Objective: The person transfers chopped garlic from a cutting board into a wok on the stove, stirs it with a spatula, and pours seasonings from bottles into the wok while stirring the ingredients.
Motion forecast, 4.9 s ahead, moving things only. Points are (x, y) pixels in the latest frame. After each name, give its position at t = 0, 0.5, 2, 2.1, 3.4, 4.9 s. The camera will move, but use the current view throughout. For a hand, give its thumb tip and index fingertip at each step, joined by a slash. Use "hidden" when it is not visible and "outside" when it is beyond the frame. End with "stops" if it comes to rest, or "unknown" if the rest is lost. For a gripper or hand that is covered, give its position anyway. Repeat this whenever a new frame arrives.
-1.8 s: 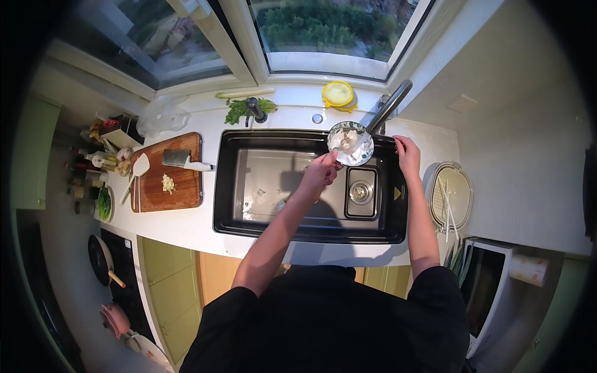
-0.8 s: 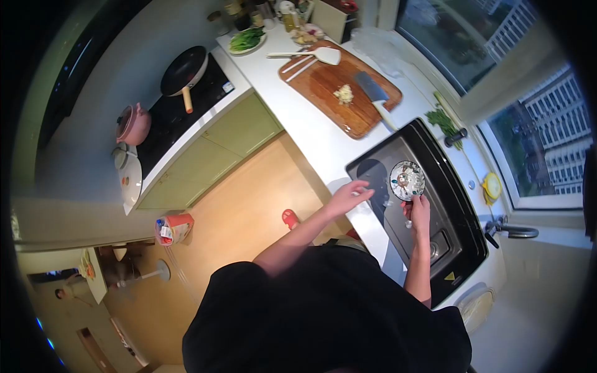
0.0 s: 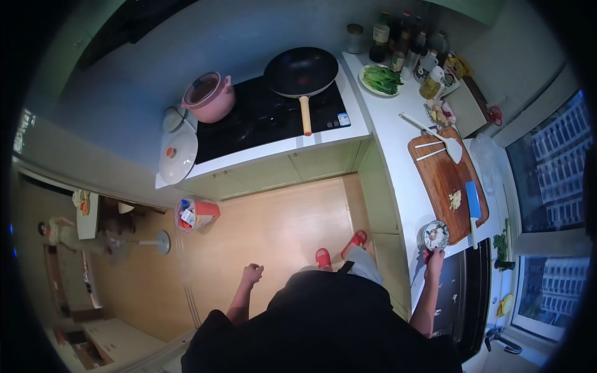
black wok with wooden handle: (301, 73) (301, 74) (302, 56) (301, 55) (295, 71) (309, 68)
left hand: (262, 266)/(259, 268) (309, 116)/(316, 125) (311, 109)/(307, 116) (309, 108)/(305, 115) (308, 115)/(305, 121) (414, 121)/(414, 116)
right hand: (436, 247)/(434, 248) (460, 175)/(458, 175) (389, 111)/(387, 115) (388, 112)/(386, 116) (383, 124)/(381, 128) (479, 222)/(485, 224)

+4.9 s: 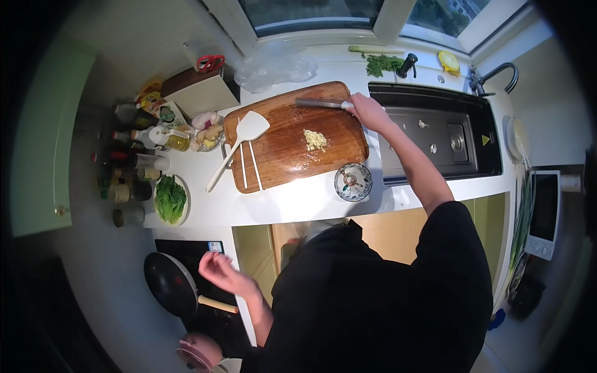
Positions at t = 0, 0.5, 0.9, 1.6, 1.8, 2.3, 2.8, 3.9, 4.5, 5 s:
cleaver with white handle: (325, 104) (364, 164) (331, 169) (329, 163) (319, 156) (313, 155) (190, 185) (173, 293) (199, 188) (304, 133)
chopped garlic: (315, 140) (315, 140) (315, 140) (318, 141) (319, 138) hidden hidden (179, 286) stops
left hand: (217, 257)/(211, 253) (285, 140)/(287, 136) (298, 136)/(298, 122) (311, 134)/(312, 119) (317, 135)/(315, 119) (315, 130)/(318, 121) (186, 184)/(177, 173) (165, 295)/(161, 294) (132, 260)/(130, 257) (454, 98)/(458, 100)
right hand: (348, 111)/(352, 101) (354, 183)/(352, 185) (320, 191)/(325, 191) (317, 184)/(317, 184) (309, 176)/(311, 180) (300, 175)/(304, 175) (218, 227)/(221, 213) (185, 296)/(187, 295) (209, 210)/(214, 212) (292, 158)/(297, 154)

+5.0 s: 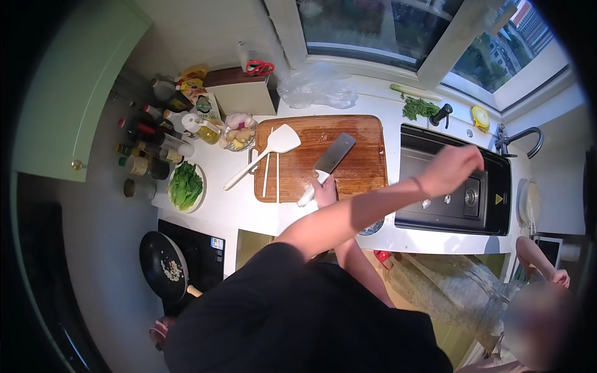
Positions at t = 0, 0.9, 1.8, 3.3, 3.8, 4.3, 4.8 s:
white spatula: (269, 150) (269, 150) (271, 151) (152, 261) (178, 259) (159, 273) (159, 258)
left hand: (478, 161)/(482, 163) (455, 155)/(455, 155) (233, 186)/(230, 180) (203, 305)/(212, 299) (202, 305)/(212, 299) (202, 305)/(212, 299) (202, 299)/(208, 296)
right hand: (315, 179)/(320, 176) (460, 177)/(457, 175) (430, 172)/(430, 168) (157, 267)/(153, 264) (175, 263)/(170, 262) (162, 272)/(159, 270) (163, 259)/(159, 256)

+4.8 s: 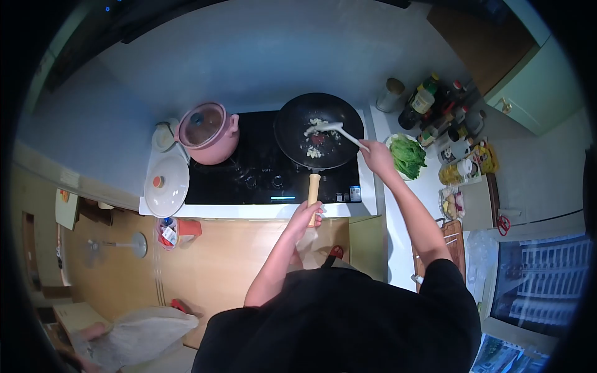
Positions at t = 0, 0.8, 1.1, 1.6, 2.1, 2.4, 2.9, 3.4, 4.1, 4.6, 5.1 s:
black wok with wooden handle: (319, 131) (318, 130) (318, 133) (317, 134) (318, 134) (317, 134) (336, 135) (321, 131) (313, 135) stops
chopped garlic: (317, 136) (319, 139) (317, 141) (316, 139) (310, 133) (313, 137) (332, 142) (324, 139) (305, 138) (302, 140) (315, 148)
white spatula: (338, 130) (360, 150) (343, 146) (346, 160) (330, 148) (336, 135) (354, 143) (364, 153) (320, 144) (315, 125) (354, 141)
left hand: (320, 201)/(320, 205) (327, 198)/(322, 209) (327, 201)/(323, 210) (327, 201)/(323, 210) (326, 201)/(323, 211) (326, 200)/(323, 211) (336, 217)/(332, 224) (326, 201)/(325, 213) (321, 203)/(318, 213) (320, 202)/(318, 212) (325, 202)/(324, 211)
right hand: (362, 149)/(360, 142) (394, 174)/(392, 165) (369, 160)/(366, 153) (376, 170)/(373, 164) (359, 161)/(355, 155) (361, 151)/(359, 145) (389, 165)/(387, 156) (399, 176)/(398, 167) (348, 157)/(345, 151) (338, 142)/(335, 136) (390, 173)/(389, 163)

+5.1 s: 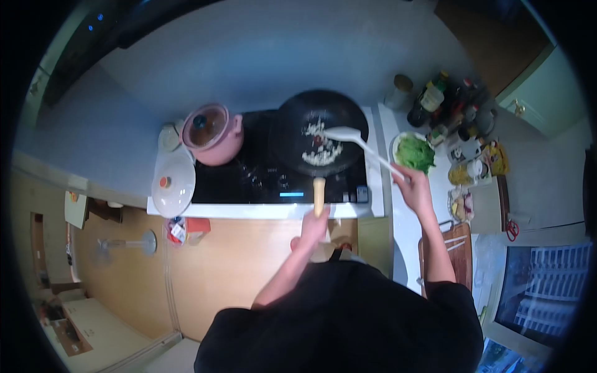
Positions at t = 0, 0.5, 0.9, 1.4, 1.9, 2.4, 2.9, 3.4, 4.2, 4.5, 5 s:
white spatula: (359, 142) (366, 160) (327, 131) (355, 145) (350, 137) (352, 143) stops
soy sauce bottle with green cap: (428, 101) (428, 101) (428, 101) (428, 101) (428, 101) (428, 101) (432, 99) (430, 95) (405, 177) (403, 184) (406, 172)
left hand: (329, 205)/(328, 214) (333, 205)/(331, 215) (332, 206)/(331, 215) (330, 213)/(329, 221) (333, 202)/(331, 212) (334, 207)/(334, 214) (323, 202)/(324, 209) (285, 186)/(276, 185) (389, 131)/(401, 108) (384, 148)/(390, 134) (358, 112)/(353, 124)
right hand: (396, 177)/(395, 167) (397, 180)/(394, 171) (350, 148)/(350, 142) (384, 177)/(384, 167) (369, 172)/(377, 165) (361, 180)/(371, 172) (419, 102)/(440, 106) (417, 92)/(436, 92) (398, 189)/(395, 162) (395, 195)/(394, 167) (399, 181)/(398, 155)

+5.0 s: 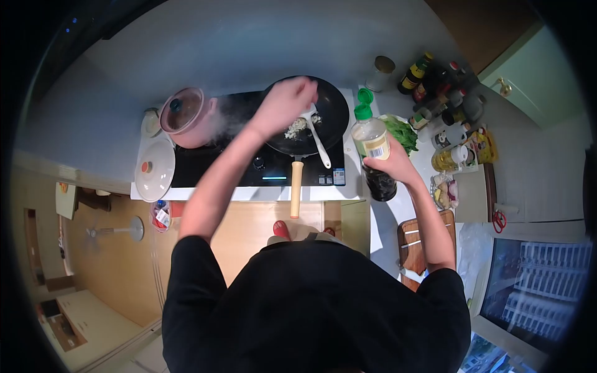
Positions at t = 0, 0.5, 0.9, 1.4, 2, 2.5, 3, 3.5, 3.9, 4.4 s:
white spatula: (313, 131) (305, 124) (268, 109) (276, 120) (273, 120) (271, 121) (270, 121) (276, 119) (282, 122) (281, 124)
soy sauce bottle with green cap: (374, 151) (368, 136) (364, 129) (358, 127) (354, 126) (350, 124) (349, 117) (396, 85) (414, 81) (402, 78)
left hand: (319, 88)/(315, 101) (313, 152)/(323, 157) (248, 148)/(254, 155) (246, 148)/(253, 156) (244, 149)/(252, 157) (243, 149)/(250, 157) (242, 149)/(250, 158) (242, 156)/(251, 161) (250, 162)/(259, 167) (256, 159)/(254, 165)
right hand: (366, 160)/(368, 134) (361, 144)/(371, 122) (360, 140)/(366, 119) (357, 140)/(363, 117) (354, 139)/(359, 117) (351, 136)/(356, 114) (349, 130)/(355, 107) (383, 88)/(397, 75) (400, 84)/(417, 77) (390, 80)/(405, 65)

